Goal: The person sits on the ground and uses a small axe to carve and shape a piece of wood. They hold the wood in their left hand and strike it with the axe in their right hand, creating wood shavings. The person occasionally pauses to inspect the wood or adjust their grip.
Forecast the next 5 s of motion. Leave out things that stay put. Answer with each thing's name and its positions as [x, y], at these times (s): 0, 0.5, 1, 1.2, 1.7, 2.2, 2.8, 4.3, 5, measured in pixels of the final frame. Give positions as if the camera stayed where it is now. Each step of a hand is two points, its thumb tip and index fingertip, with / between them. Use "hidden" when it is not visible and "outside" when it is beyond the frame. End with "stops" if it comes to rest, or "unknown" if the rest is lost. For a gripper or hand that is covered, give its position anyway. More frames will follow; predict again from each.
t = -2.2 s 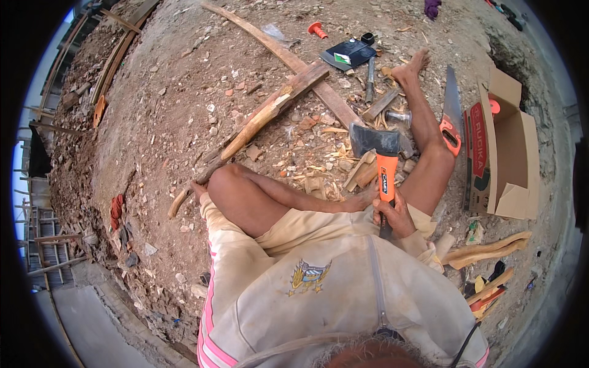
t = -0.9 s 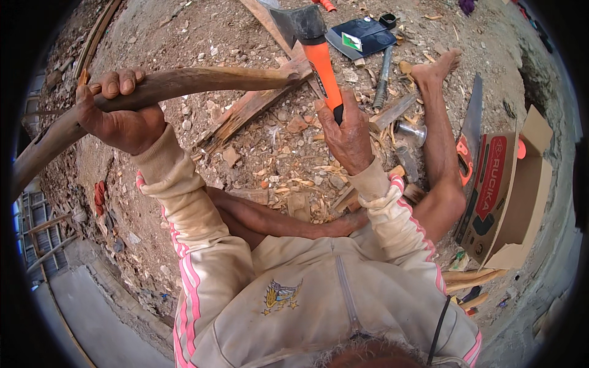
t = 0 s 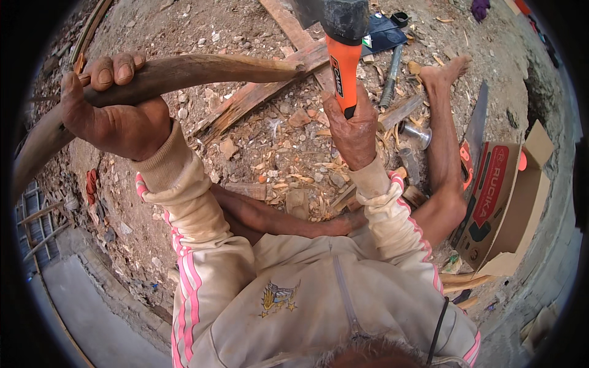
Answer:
orange-handled axe: [345, 74] [338, 81] [317, 82] [339, 76] [316, 82] [325, 77] [320, 75] [324, 85] [330, 78]
long curved wooden stick: [147, 78] [144, 77] [139, 81] [146, 82] [143, 77] [147, 83] [147, 76] [142, 65] [142, 72]
left hand: [67, 94]/[83, 88] [70, 83]/[87, 78] [70, 85]/[84, 78] [72, 92]/[87, 86] [76, 82]/[91, 79] [78, 96]/[87, 92] [83, 83]/[94, 80] [86, 61]/[93, 57] [83, 70]/[92, 74]
right hand: [325, 97]/[336, 92] [323, 102]/[330, 96] [320, 109]/[326, 101] [323, 101]/[330, 94] [321, 107]/[327, 98] [323, 105]/[330, 96] [324, 100]/[328, 94] [325, 112]/[329, 104] [324, 106]/[330, 102]

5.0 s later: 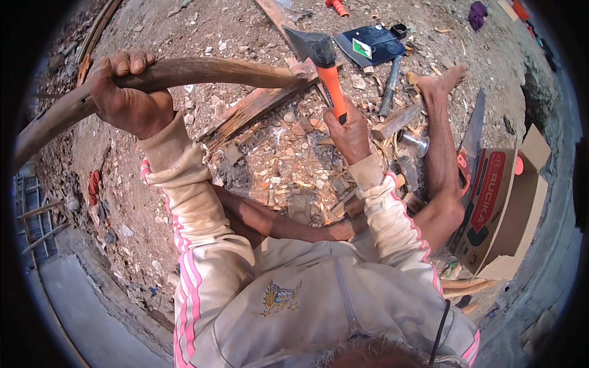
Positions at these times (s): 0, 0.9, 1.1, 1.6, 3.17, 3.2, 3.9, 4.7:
orange-handled axe: [331, 86] [351, 104] [326, 113] [326, 110] [435, 240] [433, 243] [423, 244] [423, 244]
long curved wooden stick: [158, 74] [181, 120] [181, 123] [177, 123] [222, 146] [226, 146] [232, 185] [249, 153]
left hand: [101, 66]/[109, 72] [130, 144]/[127, 143] [127, 149]/[123, 146] [128, 149]/[125, 146] [189, 197]/[201, 198] [192, 196]/[203, 198] [218, 141]/[222, 143] [278, 148]/[268, 127]
right hand: [325, 113]/[331, 109] [337, 105]/[338, 111] [315, 123]/[318, 126] [317, 122]/[320, 125] [424, 248]/[426, 252] [422, 248]/[424, 252] [446, 229]/[444, 228] [375, 190]/[374, 187]

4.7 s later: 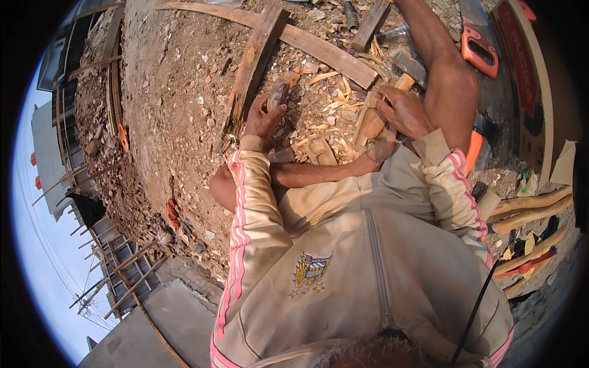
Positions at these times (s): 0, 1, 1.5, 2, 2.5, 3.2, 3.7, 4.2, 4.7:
long curved wooden stick: [267, 124] [283, 121] [292, 117] [282, 133] [272, 148] stops
small pale wood block: outside outside outside outside outside [327, 5] [339, 85] [345, 144] [353, 149]
left hand: [283, 108]/[270, 95] [285, 86]/[294, 91] [300, 83]/[297, 81] [317, 62]/[314, 58] [323, 25]/[317, 22] [329, 14]/[330, 17] [345, 112]/[350, 108] [347, 146]/[345, 126] [348, 147]/[346, 143]
right hand: [379, 102]/[381, 100] [378, 105]/[380, 100] [377, 107]/[380, 103] [377, 109]/[382, 105] [376, 112]/[381, 108] [374, 114]/[375, 110] [349, 100]/[346, 88] [363, 139]/[355, 120] [367, 161]/[373, 157]

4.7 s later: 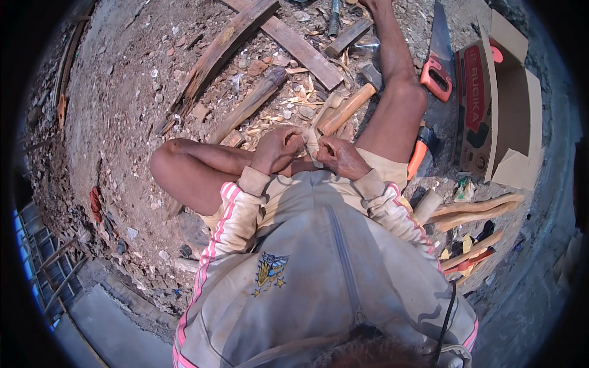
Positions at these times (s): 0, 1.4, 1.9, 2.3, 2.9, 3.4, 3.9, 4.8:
orange-handled axe: [417, 158] [417, 158] [417, 158] [419, 155] [436, 163] [399, 43] [315, 54] [313, 34]
small pale wood block: [311, 141] [399, 93] [431, 93] hidden hidden hidden hidden hidden
small dark wood wedge: hidden [312, 86] [314, 83] [316, 83] [293, 53] [285, 43] [286, 46] [288, 47]
left hand: [303, 139]/[300, 137] [324, 90]/[315, 84] [306, 84]/[314, 75] [314, 87]/[316, 76] [292, 55]/[293, 51] [285, 41]/[280, 37] [282, 44]/[284, 42] [285, 46]/[287, 49]
right hand: [318, 156]/[325, 154] [398, 98]/[397, 99] [434, 107]/[441, 103] [409, 158]/[426, 150] [423, 167]/[433, 162] [394, 44]/[391, 42] [309, 59]/[316, 58] [307, 44]/[317, 38]

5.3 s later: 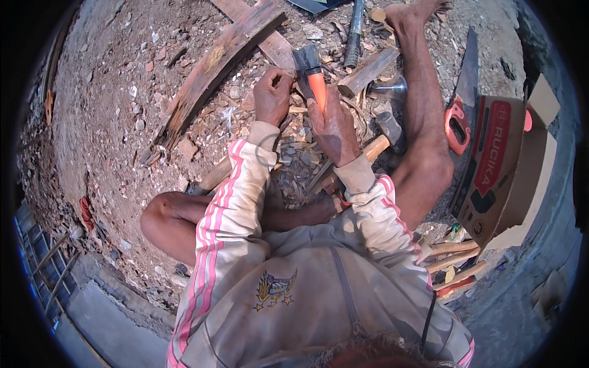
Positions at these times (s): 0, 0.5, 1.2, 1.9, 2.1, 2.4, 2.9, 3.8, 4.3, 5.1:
orange-handled axe: [320, 98] [332, 99] [337, 104] [335, 108] [340, 110] [336, 110] [328, 109] [330, 102] [321, 98] [320, 101]
small dark wood wedge: [291, 74] [291, 73] [293, 76] [298, 80] [299, 84] [291, 73] [294, 82] stops
left hand: [291, 74]/[292, 78] [288, 73]/[291, 76] [290, 77]/[292, 78] [297, 82]/[299, 80] [296, 92]/[295, 83] [291, 82]/[286, 66] [294, 83]/[290, 78] stops
right hand: [313, 102]/[324, 92] [320, 101]/[333, 87] [327, 105]/[332, 101] [326, 115]/[333, 106] [330, 115]/[334, 103] [325, 117]/[330, 104] [321, 120]/[328, 109] [319, 107]/[330, 100] [315, 104]/[327, 95] [313, 107]/[324, 95]

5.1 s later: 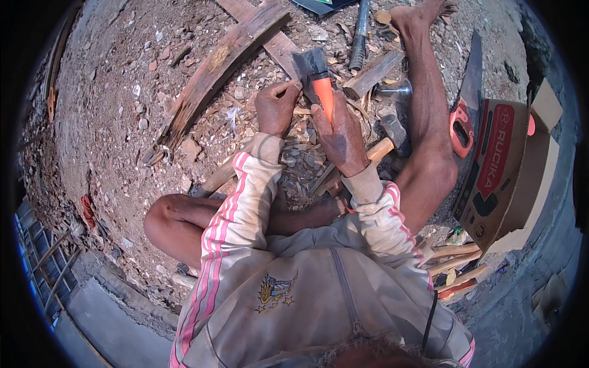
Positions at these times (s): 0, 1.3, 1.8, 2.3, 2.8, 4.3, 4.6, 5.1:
orange-handled axe: [326, 102] [328, 106] [340, 105] [330, 109] [341, 112] [338, 108] stops

